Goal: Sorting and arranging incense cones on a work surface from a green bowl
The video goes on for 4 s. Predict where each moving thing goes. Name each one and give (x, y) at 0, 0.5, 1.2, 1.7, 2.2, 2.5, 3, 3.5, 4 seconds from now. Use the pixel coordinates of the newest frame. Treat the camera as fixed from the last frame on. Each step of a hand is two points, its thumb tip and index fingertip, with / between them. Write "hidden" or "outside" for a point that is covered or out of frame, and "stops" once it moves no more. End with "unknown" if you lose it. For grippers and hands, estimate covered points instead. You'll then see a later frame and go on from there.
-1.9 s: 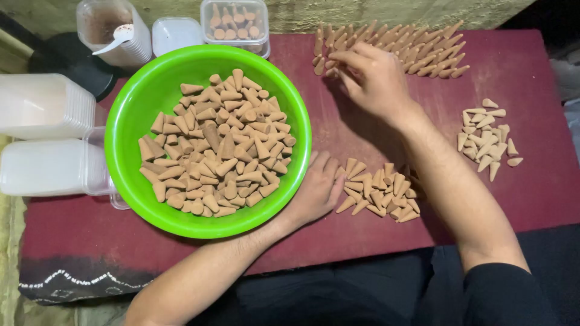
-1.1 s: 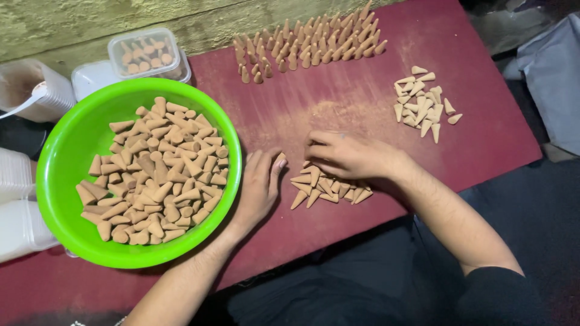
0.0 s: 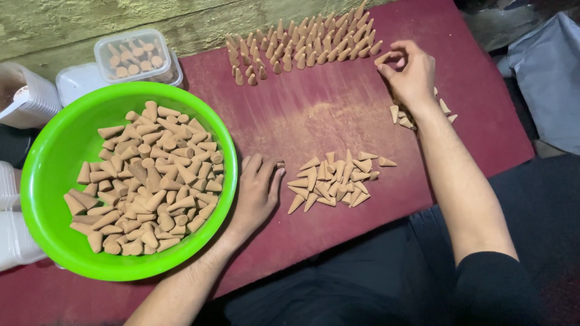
tan incense cone: (398, 63) (380, 58) stops
tan incense cone: hidden (297, 169) (309, 144) (368, 64) (363, 63) (357, 63) stops
tan incense cone: hidden hidden hidden hidden hidden (358, 154) (356, 142) (369, 61) (364, 62)
left hand: (281, 168)/(282, 161) (295, 175)/(286, 169) (292, 175)/(287, 167) (292, 177)/(288, 174) (293, 181)/(288, 179) stops
right hand: (378, 67)/(390, 47) (306, 164)/(298, 158) (319, 139)/(315, 136) (375, 58)/(373, 55) (371, 66)/(368, 60) (366, 159)/(356, 151) (360, 145)/(355, 139) (358, 67)/(361, 58) (354, 63)/(356, 62)

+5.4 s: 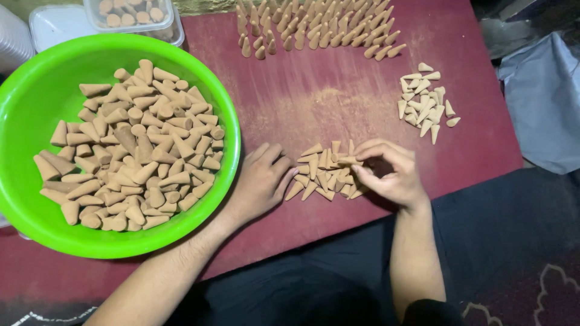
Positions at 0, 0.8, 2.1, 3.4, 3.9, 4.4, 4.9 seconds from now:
tan incense cone: (348, 160) (362, 47) stops
tan incense cone: (388, 158) (388, 158) (394, 150) (350, 49) stops
tan incense cone: hidden hidden hidden hidden (307, 149) (304, 162) (296, 158)
left hand: (296, 170)/(289, 170) (297, 168)/(289, 169) (296, 160)/(290, 160) (286, 150)/(289, 143) (284, 150)/(290, 142) (299, 163)/(304, 158) (297, 161)/(304, 156)
right hand: (351, 167)/(355, 157) (361, 46)/(368, 43) (386, 163)/(387, 144) (349, 48)/(349, 44) (316, 150)/(311, 141) (303, 165)/(302, 153) (355, 148)/(358, 135)

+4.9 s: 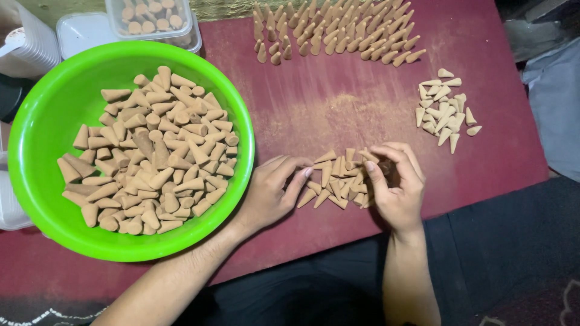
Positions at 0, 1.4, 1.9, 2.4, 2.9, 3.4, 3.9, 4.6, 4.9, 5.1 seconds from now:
tan incense cone: (307, 168) (358, 55) stops
tan incense cone: hidden hidden hidden hidden (373, 160) (349, 70) (345, 54) stops
left hand: (309, 170)/(316, 166) (362, 57)/(360, 48) (362, 56)/(357, 46) (378, 95)/(378, 83) (375, 167)/(374, 161) (346, 74)/(349, 66) (347, 59)/(347, 46) (387, 131)/(395, 118) (382, 174)/(397, 173) (390, 172)/(390, 167)
right hand: (369, 159)/(372, 145) (426, 171)/(431, 162) (433, 170)/(433, 166) (434, 169)/(431, 165) (431, 168)/(431, 162) (435, 167)/(435, 165) (437, 168)/(437, 164) (433, 168)/(435, 163) stops

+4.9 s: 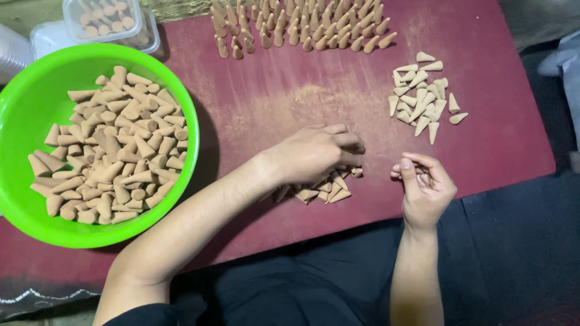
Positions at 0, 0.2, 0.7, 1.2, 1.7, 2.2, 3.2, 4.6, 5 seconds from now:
tan incense cone: (353, 149) (354, 145) (295, 48) (295, 43) (293, 48) stops
tan incense cone: hidden hidden (339, 143) (339, 143) (338, 140) (347, 115) (280, 51) stops
tan incense cone: hidden hidden hidden hidden hidden hidden (311, 151) (313, 143) (276, 91)
left hand: (343, 166)/(360, 165) (350, 163)/(351, 159) (296, 53)/(295, 44) (295, 49)/(291, 36) (341, 139)/(345, 127) (345, 129)/(350, 118) (282, 58)/(278, 31) (299, 155)/(310, 147) (280, 95)/(278, 87)

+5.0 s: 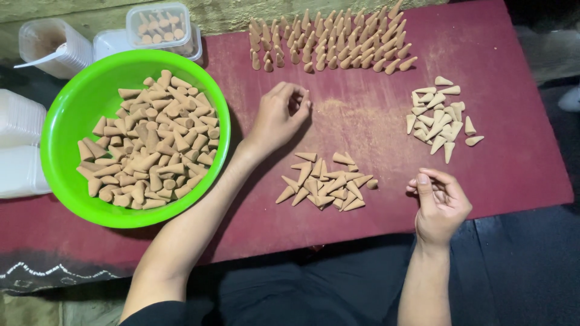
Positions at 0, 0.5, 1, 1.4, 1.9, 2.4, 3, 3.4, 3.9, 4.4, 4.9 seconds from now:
tan incense cone: (304, 101) (296, 65) stops
tan incense cone: (343, 158) (343, 158) (343, 158) (343, 158) (303, 74) (282, 71) stops
tan incense cone: hidden hidden hidden hidden (352, 163) (352, 163) (352, 163) (352, 163) (335, 111) (272, 78) (269, 72)
left hand: (307, 105)/(306, 97) (297, 69)/(295, 60) (323, 102)/(323, 94) (341, 163)/(337, 157) (304, 82)/(301, 74) (281, 76)/(280, 70) (282, 75)/(278, 72) (344, 153)/(369, 147) (334, 115)/(337, 109) (271, 79)/(273, 71) (267, 79)/(269, 63)

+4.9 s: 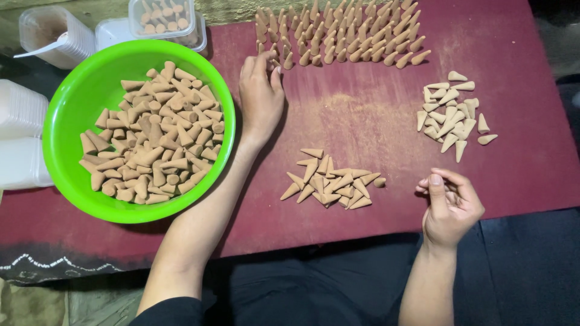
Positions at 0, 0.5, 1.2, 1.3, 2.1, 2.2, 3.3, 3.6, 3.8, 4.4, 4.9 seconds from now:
tan incense cone: (313, 152) (311, 135) (309, 109) (296, 91) (261, 64) (262, 65) (259, 60) stops
tan incense cone: (380, 182) (380, 182) (380, 182) (380, 182) (380, 182) (380, 182) (382, 178) (385, 176) (384, 174) (419, 79) (412, 66)
left hand: (273, 71)/(275, 54) (338, 137)/(341, 129) (304, 115)/(308, 110) (292, 94)/(294, 87) (261, 71)/(264, 58) (261, 70)/(263, 56) (310, 175)/(308, 163) stops
right hand: (435, 174)/(436, 171) (435, 173)/(435, 170) (434, 172)/(435, 170) (435, 172)/(435, 170) (435, 173)/(435, 171) (434, 173)/(436, 171) (376, 178)/(379, 171) (381, 177)/(386, 170) (382, 176)/(386, 169) (407, 75)/(412, 70) (401, 65)/(403, 62)

